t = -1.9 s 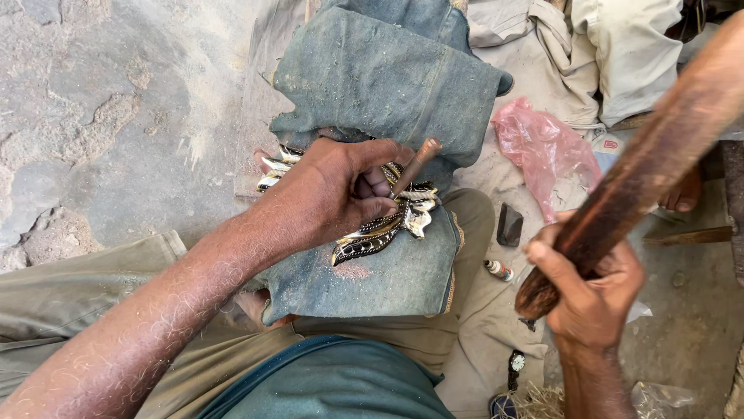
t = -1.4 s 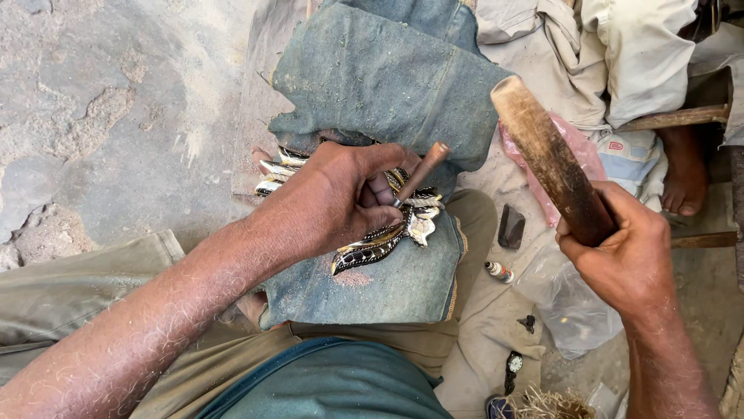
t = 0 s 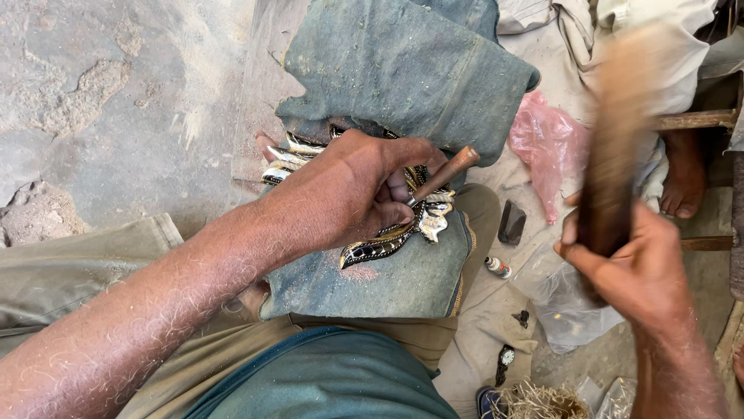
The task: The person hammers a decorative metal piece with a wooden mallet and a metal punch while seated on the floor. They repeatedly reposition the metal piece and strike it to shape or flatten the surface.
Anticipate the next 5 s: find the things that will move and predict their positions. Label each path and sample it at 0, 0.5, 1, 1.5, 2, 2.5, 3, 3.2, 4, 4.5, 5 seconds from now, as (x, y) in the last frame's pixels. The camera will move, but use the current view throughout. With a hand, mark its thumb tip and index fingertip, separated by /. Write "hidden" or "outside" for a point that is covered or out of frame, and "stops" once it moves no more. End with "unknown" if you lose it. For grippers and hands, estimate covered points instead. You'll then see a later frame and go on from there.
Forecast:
wooden mallet stick: (616, 163) (664, 156) (573, 161) (560, 182) (576, 183) (662, 163) (626, 172) (597, 171) (642, 176) (656, 186) (677, 307)
left hand: (409, 214)/(442, 160) (410, 212)/(445, 150) (408, 211)/(442, 151) (403, 211)/(441, 155) (406, 212)/(439, 156) (402, 215)/(441, 157) (405, 215)/(448, 153) (398, 214)/(448, 156) (400, 218)/(431, 162) (401, 220)/(431, 176) (400, 216)/(419, 164)
right hand: (566, 247)/(573, 215) (569, 233)/(592, 193) (570, 242)/(575, 212) (567, 242)/(575, 221) (570, 249)/(572, 225) (573, 238)/(589, 204) (577, 245)/(590, 211) (574, 251)/(584, 214) (562, 259)/(589, 236) (577, 277)/(597, 250) (557, 284)/(592, 266)

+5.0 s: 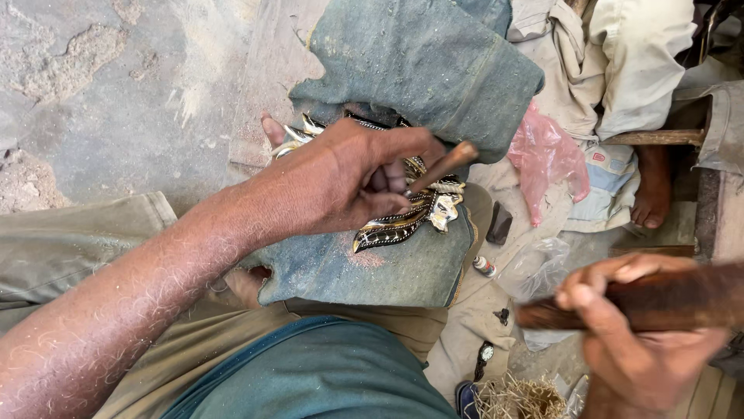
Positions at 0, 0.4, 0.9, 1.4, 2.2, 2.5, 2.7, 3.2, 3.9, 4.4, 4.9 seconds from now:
wooden mallet stick: (663, 300) (653, 243) (572, 197) (661, 244) (616, 182) (638, 184) (611, 187) (542, 206) (542, 204) (601, 186) (478, 195)
metal punch: (439, 171) (433, 175) (437, 185) (438, 183) (419, 176) (422, 183) (421, 183) (422, 181) (418, 173) (362, 189) (242, 95)
left hand: (410, 209)/(433, 158) (401, 210)/(435, 165) (400, 216)/(444, 177) (400, 215)/(438, 174) (386, 212)/(428, 159) (393, 215)/(433, 169) (382, 208)/(419, 170) (386, 214)/(427, 165) (384, 205)/(421, 159) (372, 218)/(380, 173) (242, 98)/(248, 77)
right hand: (552, 280)/(587, 263) (560, 265)/(599, 238) (562, 259)/(577, 237) (565, 243)/(591, 212) (568, 253)/(593, 225) (569, 252)/(590, 221) (564, 249)/(579, 227) (563, 258)/(576, 225) (576, 246)/(589, 212) (533, 242)/(559, 219) (450, 207)/(457, 193)

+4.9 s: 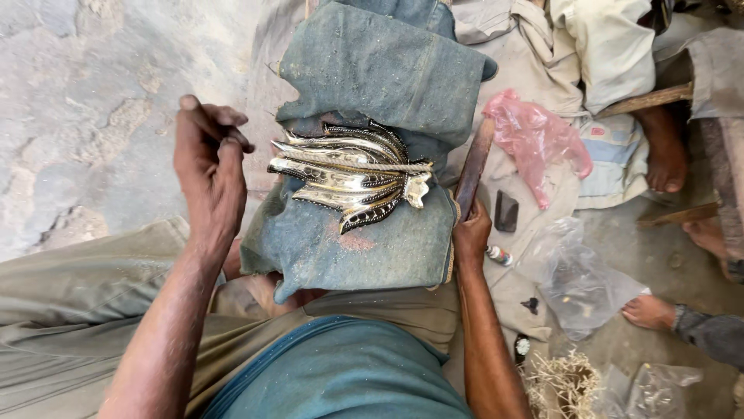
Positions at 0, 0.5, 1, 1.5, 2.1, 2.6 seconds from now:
wooden mallet stick: (470, 186) (472, 201) (457, 239) (424, 305) stops
metal punch: (227, 132) (274, 104) (311, 123) (309, 122) (298, 127) (289, 123)
decorative leaf-shaped metal piece: (351, 175) (351, 175) (371, 171) (375, 175) (370, 173) (369, 171)
thin beige cord: (358, 165) (358, 165) (358, 165) (358, 165) (384, 162) (374, 188)
left hand: (227, 134)/(228, 117) (294, 105)/(281, 88) (331, 134)/(315, 114) (330, 131)/(310, 116) (329, 119)/(307, 112) (324, 114)/(303, 107)
right hand: (451, 205)/(457, 191) (460, 200)/(454, 198) (446, 240)/(448, 224) (454, 172)/(463, 136) (431, 175)/(454, 144) (451, 238)/(466, 213)

